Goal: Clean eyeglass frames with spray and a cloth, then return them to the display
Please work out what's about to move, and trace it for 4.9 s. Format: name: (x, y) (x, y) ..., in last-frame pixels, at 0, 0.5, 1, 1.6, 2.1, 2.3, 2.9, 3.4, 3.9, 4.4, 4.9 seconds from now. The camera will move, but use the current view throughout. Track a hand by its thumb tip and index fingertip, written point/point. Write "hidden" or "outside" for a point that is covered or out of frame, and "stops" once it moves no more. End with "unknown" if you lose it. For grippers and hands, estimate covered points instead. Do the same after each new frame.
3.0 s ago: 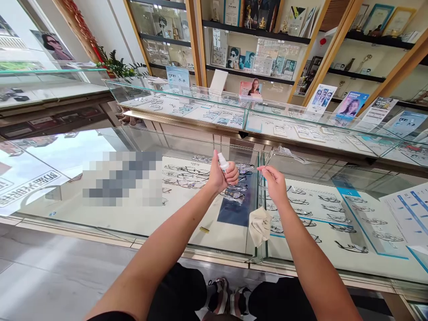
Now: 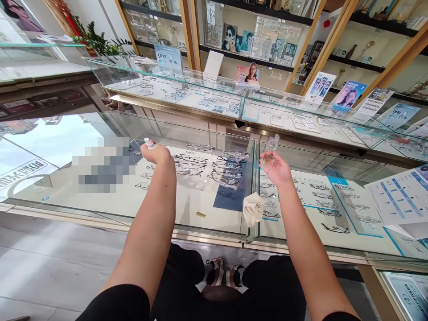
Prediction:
clear-framed eyeglasses: (270, 152) (271, 150) (273, 152) (271, 152) (276, 150) (281, 148) (273, 151) (275, 148) (273, 149) (261, 155) (255, 162)
cream cleaning cloth: (253, 209) (253, 209) (255, 212) (255, 202) (252, 179) (252, 176) (248, 166) (254, 159) (252, 160) (243, 153) (244, 154)
left hand: (158, 149)/(153, 144) (158, 146)/(137, 137) (265, 200)/(254, 197) (256, 195)/(254, 195) (252, 163)/(258, 172) (249, 170)/(259, 166) (243, 165)/(255, 156) (250, 164)/(255, 164) (249, 160)/(251, 160) (243, 152)/(245, 152) (239, 150)/(247, 151)
right hand: (272, 152)/(269, 155) (272, 152)/(270, 154) (272, 151)/(270, 153) (272, 150)/(269, 153) (278, 149)/(276, 152) (283, 148)/(281, 151) (277, 154)/(273, 158) (277, 151)/(273, 155) (275, 154)/(270, 157) (263, 160)/(258, 166) (255, 163)/(250, 168)

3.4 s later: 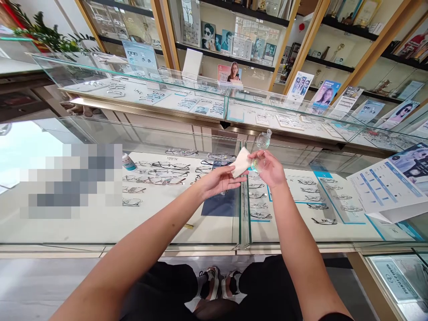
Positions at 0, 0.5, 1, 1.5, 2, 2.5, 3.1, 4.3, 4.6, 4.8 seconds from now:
clear-framed eyeglasses: (261, 150) (258, 151) (247, 158) (241, 165) (237, 170) (236, 171) (235, 171) stops
cream cleaning cloth: (241, 162) (239, 163) (228, 157) (229, 158) (228, 162) (229, 165) (229, 162) stops
left hand: (236, 168)/(242, 167) (235, 164)/(238, 163) (228, 156)/(231, 155) (223, 154)/(232, 155) (234, 160)/(227, 158) (234, 166)/(232, 172) (228, 157)/(230, 160) (231, 162)/(231, 163) stops
right hand: (264, 153)/(259, 156) (262, 155)/(257, 160) (250, 163)/(245, 169) (241, 167)/(237, 173) (235, 172)/(231, 179) (235, 174)/(231, 182) (233, 173)/(230, 181) stops

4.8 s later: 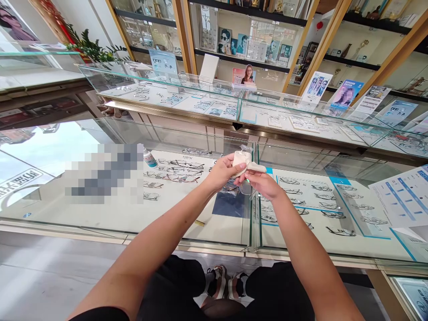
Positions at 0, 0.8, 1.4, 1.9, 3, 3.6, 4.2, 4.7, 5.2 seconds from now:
clear-framed eyeglasses: (245, 172) (245, 171) (245, 170) (246, 170) (245, 169) (254, 161) stops
cream cleaning cloth: (245, 161) (242, 161) (241, 162) (246, 161) (242, 159) (237, 161) (248, 175) stops
left hand: (248, 165)/(245, 167) (247, 171)/(245, 164) (245, 166)/(243, 161) (249, 168)/(246, 166) (248, 165)/(245, 159) (235, 150)/(239, 161) (250, 164)/(250, 177) (254, 170)/(252, 176) (257, 179)/(255, 175)
right hand: (245, 174)/(240, 182) (246, 173)/(242, 179) (246, 172)/(242, 178) (245, 173)/(241, 178) (246, 171)/(242, 173) (256, 163)/(252, 166) (255, 162)/(250, 163) (251, 165)/(246, 164) (254, 162)/(249, 163)

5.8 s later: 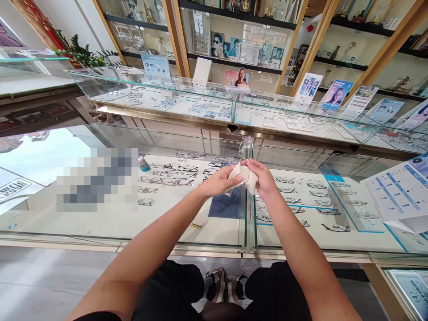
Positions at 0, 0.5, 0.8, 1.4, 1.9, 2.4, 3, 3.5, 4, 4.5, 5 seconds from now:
clear-framed eyeglasses: (246, 160) (247, 160) (248, 160) (247, 162) (247, 161) (250, 159) (248, 160) (245, 159) (264, 150) (265, 150) (274, 151)
cream cleaning cloth: (243, 177) (241, 177) (244, 177) (242, 179) (242, 178) (241, 175) (239, 177) (240, 177) (237, 167) (238, 162) (252, 171)
left hand: (246, 179)/(245, 178) (241, 167)/(241, 176) (247, 178)/(243, 177) (243, 166)/(238, 177) (246, 172)/(241, 172) (243, 166)/(241, 171) (240, 162)/(237, 174) (245, 167)/(240, 172) (232, 158)/(234, 168) (237, 164)/(243, 168) (255, 180)/(261, 180)
right hand: (247, 162)/(242, 164) (245, 164)/(240, 166) (245, 163)/(244, 165) (245, 164)/(246, 165) (246, 162)/(246, 163) (247, 161)/(247, 163) (244, 162)/(244, 164) (244, 162)/(244, 164) (262, 155)/(261, 157) (258, 156)/(258, 159) (260, 157)/(259, 160)

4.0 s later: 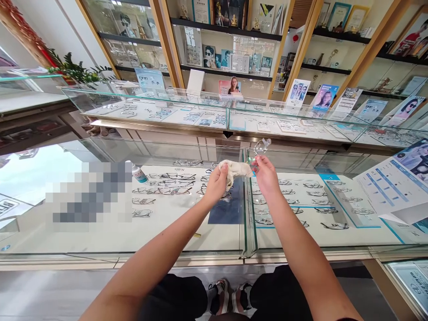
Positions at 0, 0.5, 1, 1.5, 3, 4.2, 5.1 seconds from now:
clear-framed eyeglasses: (258, 154) (259, 154) (268, 154) (273, 153) (248, 178) (235, 160) (233, 116)
cream cleaning cloth: (233, 172) (234, 167) (248, 175) (257, 215) (250, 214) stops
left hand: (228, 163)/(231, 173) (232, 169)/(239, 172) (251, 183)/(257, 183) (262, 209)/(264, 202) (244, 185)/(240, 167) (226, 163)/(217, 150) (223, 124)/(209, 101)
right hand: (256, 158)/(256, 161) (253, 160)/(254, 163) (255, 160)/(255, 164) (273, 155)/(272, 157) (251, 180)/(254, 182) (255, 167)/(252, 155) (250, 132)/(259, 102)

